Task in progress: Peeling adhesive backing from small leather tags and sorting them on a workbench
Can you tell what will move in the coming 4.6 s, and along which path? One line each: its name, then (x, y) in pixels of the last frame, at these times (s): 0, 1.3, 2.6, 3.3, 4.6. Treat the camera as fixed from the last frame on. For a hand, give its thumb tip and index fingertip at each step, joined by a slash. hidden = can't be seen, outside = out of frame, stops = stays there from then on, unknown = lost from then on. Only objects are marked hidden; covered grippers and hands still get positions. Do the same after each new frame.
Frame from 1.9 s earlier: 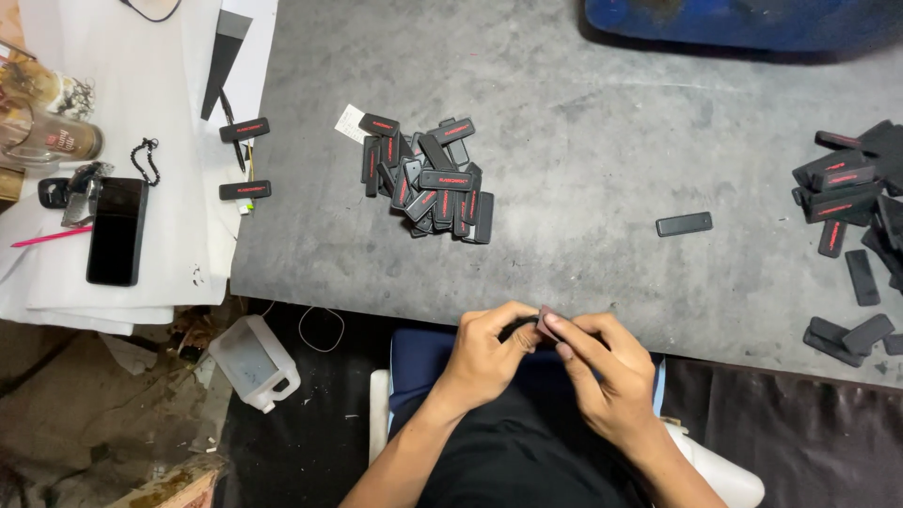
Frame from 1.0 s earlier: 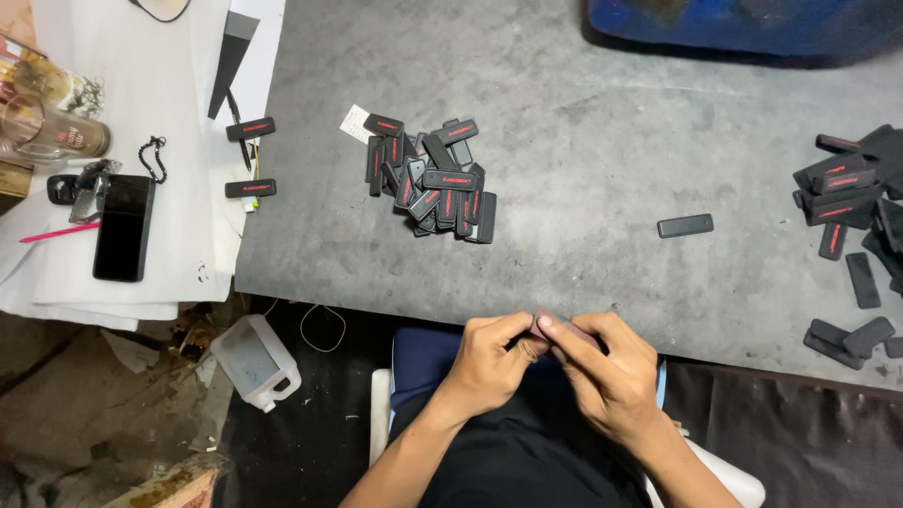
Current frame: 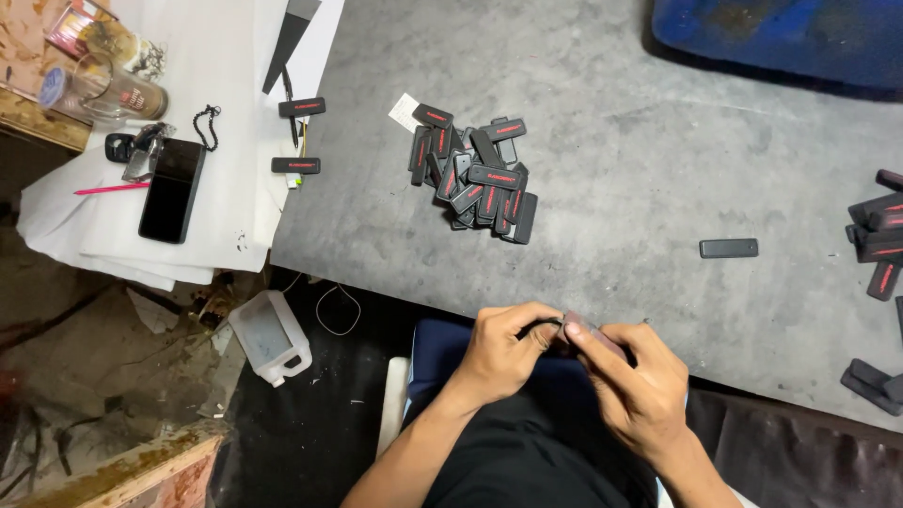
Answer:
black leather tag: (542, 323) (546, 331) (562, 350) (535, 317) (554, 323)
small brown sandpaper strip: (583, 332) (573, 320) (612, 312) (552, 365) (563, 358)
left hand: (569, 332)/(572, 329) (542, 325)/(550, 338) (580, 358)/(573, 368) (532, 289)/(526, 320) (558, 300)/(560, 323)
right hand: (590, 350)/(577, 327) (579, 341)/(563, 319) (611, 331)/(599, 298) (554, 377)/(550, 345) (573, 360)/(549, 337)

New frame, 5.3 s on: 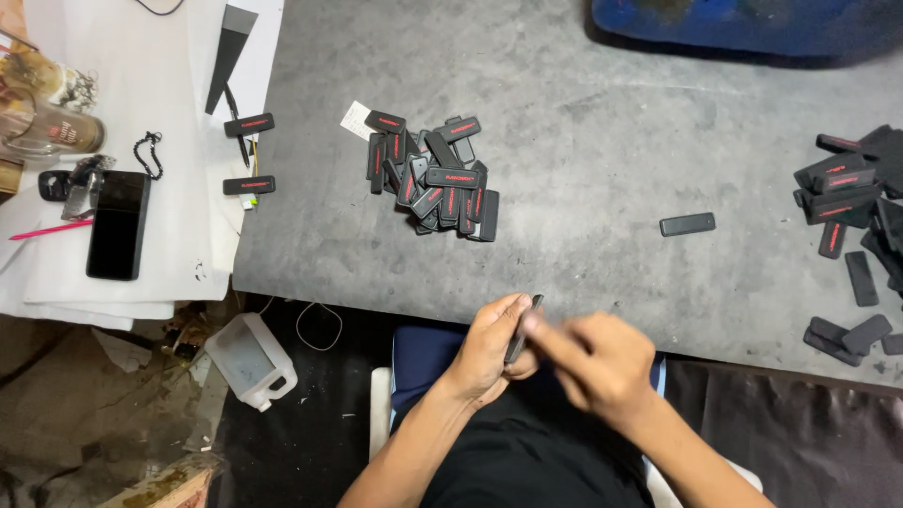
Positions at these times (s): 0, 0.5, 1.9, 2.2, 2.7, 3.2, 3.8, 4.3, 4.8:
black leather tag: (523, 330) (526, 322) (519, 323) (517, 321) (522, 323) (522, 351) (525, 357) (535, 361) (525, 339)
small brown sandpaper strip: (547, 332) (531, 358) (550, 334) (537, 333) (532, 355) (554, 315) (562, 328) (580, 338) (562, 339)
left hand: (528, 297)/(532, 323) (528, 296)/(530, 323) (519, 297)/(526, 321) (517, 295)/(523, 320) (523, 302)/(530, 325) (524, 309)/(536, 333) (524, 327)/(525, 349) (530, 348)/(540, 346) (533, 342)/(535, 340)
right hand: (552, 352)/(528, 330) (545, 362)/(518, 341) (544, 344)/(526, 326) (540, 343)/(520, 327) (543, 365)/(520, 343) (557, 329)/(543, 307) (575, 345)/(556, 315) (597, 353)/(577, 324) (570, 363)/(556, 339)

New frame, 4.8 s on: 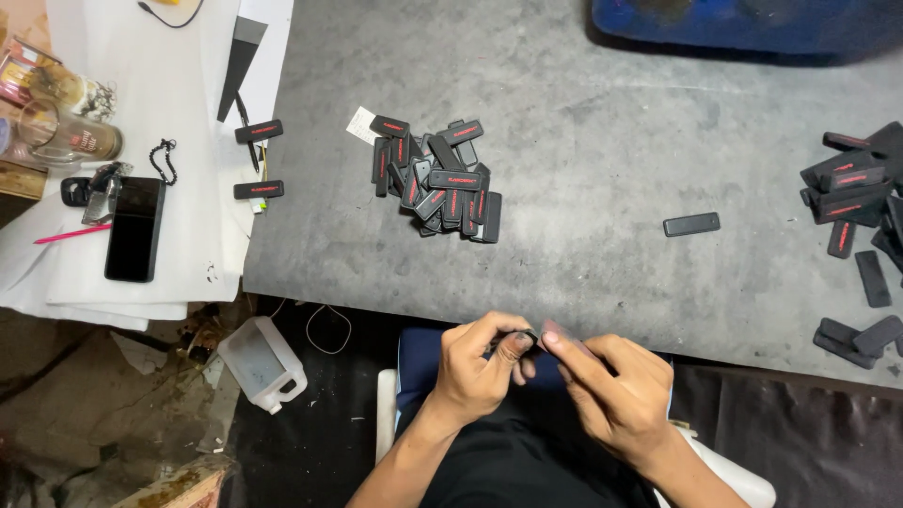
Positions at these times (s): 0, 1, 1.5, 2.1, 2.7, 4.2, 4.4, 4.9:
black leather tag: (522, 337) (524, 344) (518, 349) (518, 344) (522, 347) (512, 314) (502, 315) (512, 327)
small brown sandpaper strip: (559, 337) (550, 339) (549, 339) (546, 338) (542, 340) (555, 348) (525, 356) (548, 298)
left hand: (529, 340)/(532, 339) (533, 343)/(535, 344) (532, 343)/(538, 344) (525, 338)/(533, 344) (527, 343)/(533, 349) (503, 303)/(515, 318) (496, 295)/(499, 331) (506, 303)/(516, 330)
right hand: (566, 361)/(552, 337) (564, 364)/(549, 336) (561, 367)/(545, 339) (556, 372)/(539, 344) (564, 359)/(547, 329) (536, 360)/(549, 322) (530, 378)/(517, 348) (545, 309)/(534, 287)

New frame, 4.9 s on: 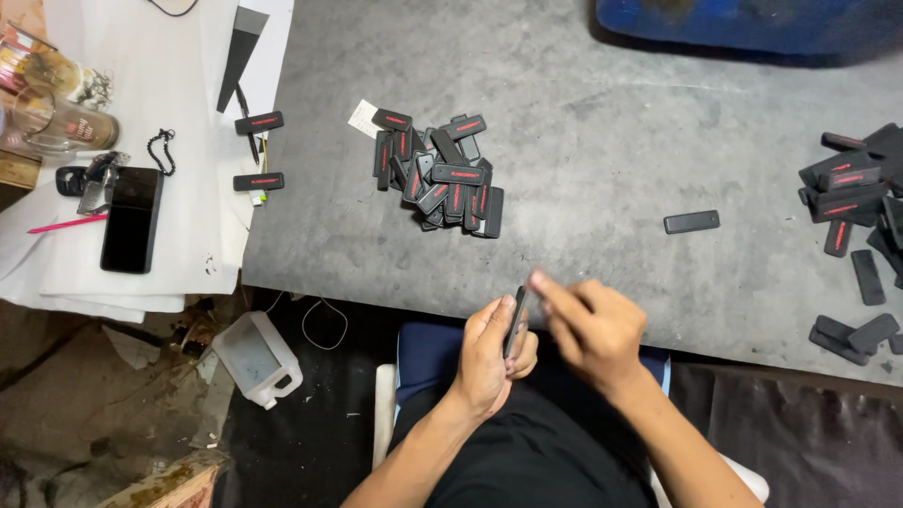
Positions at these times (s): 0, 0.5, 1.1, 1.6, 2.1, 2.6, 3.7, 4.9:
black leather tag: (515, 323) (444, 197) (424, 169) stops
black leather tag: (691, 222) (691, 222) (680, 225) (565, 284) (536, 304) (532, 334) (532, 333) (533, 324)
small brown sandpaper strip: (552, 295) (631, 282) (692, 224) (583, 285) (566, 303) (548, 306) (551, 305) (530, 359)
left hand: (509, 300)/(518, 327) (453, 215)/(439, 202) (456, 232)/(463, 223) (548, 258)/(560, 271) (529, 262)/(537, 294) (536, 281)/(549, 307) (537, 286)/(546, 315) (539, 290)/(541, 318)
right hand: (549, 306)/(538, 284) (622, 278)/(628, 251) (679, 240)/(707, 197) (567, 300)/(586, 258) (575, 319)/(568, 285) (559, 335)/(549, 309) (564, 330)/(547, 306) (551, 388)/(529, 346)

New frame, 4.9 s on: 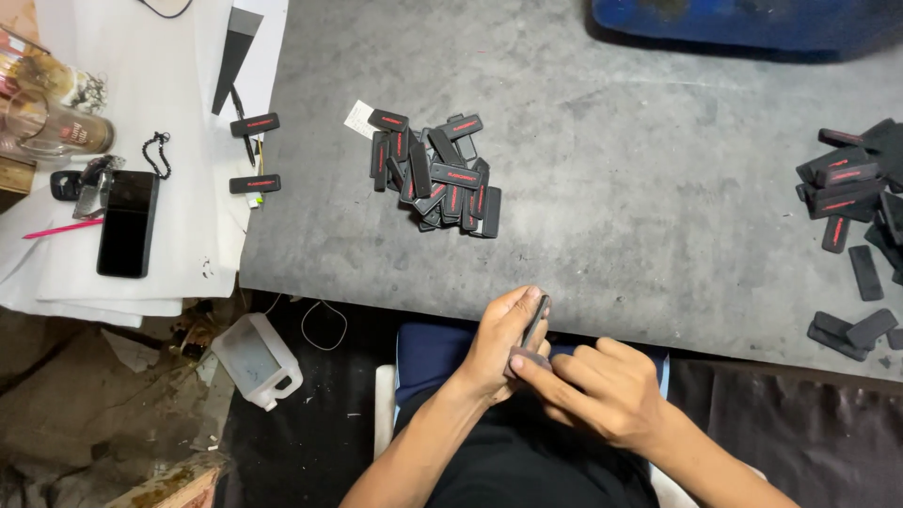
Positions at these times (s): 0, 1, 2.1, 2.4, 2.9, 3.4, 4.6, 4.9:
black leather tag: (532, 326) (538, 324) (531, 328) (532, 330) (519, 337) (523, 342) (528, 332) (528, 333)
small brown sandpaper strip: (529, 361) (541, 355) (526, 358) (529, 356) (529, 336) (539, 303) (547, 322) (549, 317)
left hand: (537, 290)/(540, 319) (537, 291)/(526, 321) (534, 294)/(540, 322) (533, 293)/(539, 321) (527, 291)/(539, 318) (525, 292)/(539, 320) (548, 328)/(548, 328) (552, 328)/(549, 335)
right hand: (550, 390)/(527, 348) (557, 365)/(538, 346) (544, 380)/(525, 341) (542, 375)/(526, 339) (538, 363)/(527, 332) (551, 334)/(538, 301) (568, 338)/(552, 311) (568, 334)/(553, 308)

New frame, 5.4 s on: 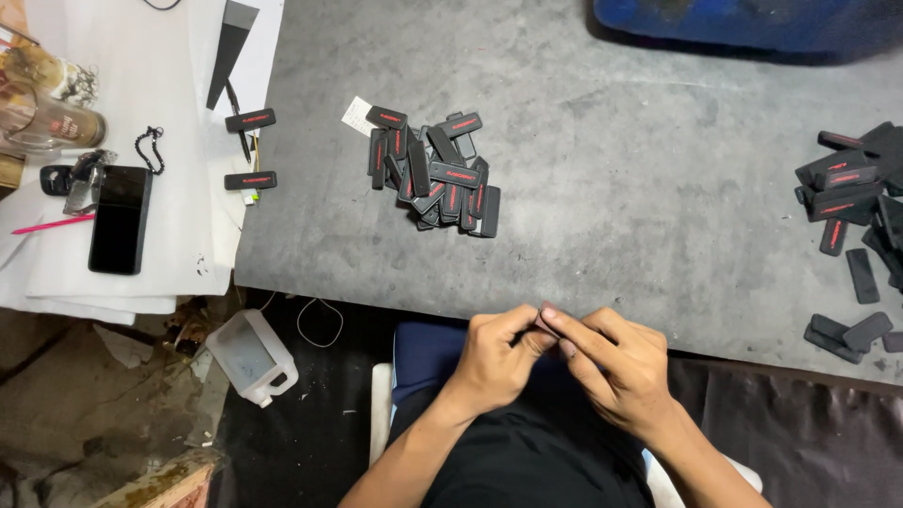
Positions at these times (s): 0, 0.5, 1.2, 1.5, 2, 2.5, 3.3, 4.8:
black leather tag: (525, 332) (520, 319) (520, 327) (525, 333) (523, 332) (517, 359) (506, 352) (521, 333)
small brown sandpaper strip: (549, 323) (547, 328) (553, 336) (552, 335) (571, 331) (530, 327) (523, 331) (568, 324)
left hand: (548, 328)/(545, 332) (541, 317)/(534, 328) (543, 325)/(545, 328) (544, 326)/(546, 329) (519, 306)/(532, 326) (519, 305)/(534, 333) (514, 303)/(523, 331) (541, 333)/(536, 335)
right hand: (569, 340)/(552, 314) (567, 342)/(551, 316) (570, 352)/(557, 319) (571, 352)/(556, 322) (586, 351)/(576, 317) (544, 352)/(531, 325) (537, 357)/(525, 326) (551, 337)/(561, 275)

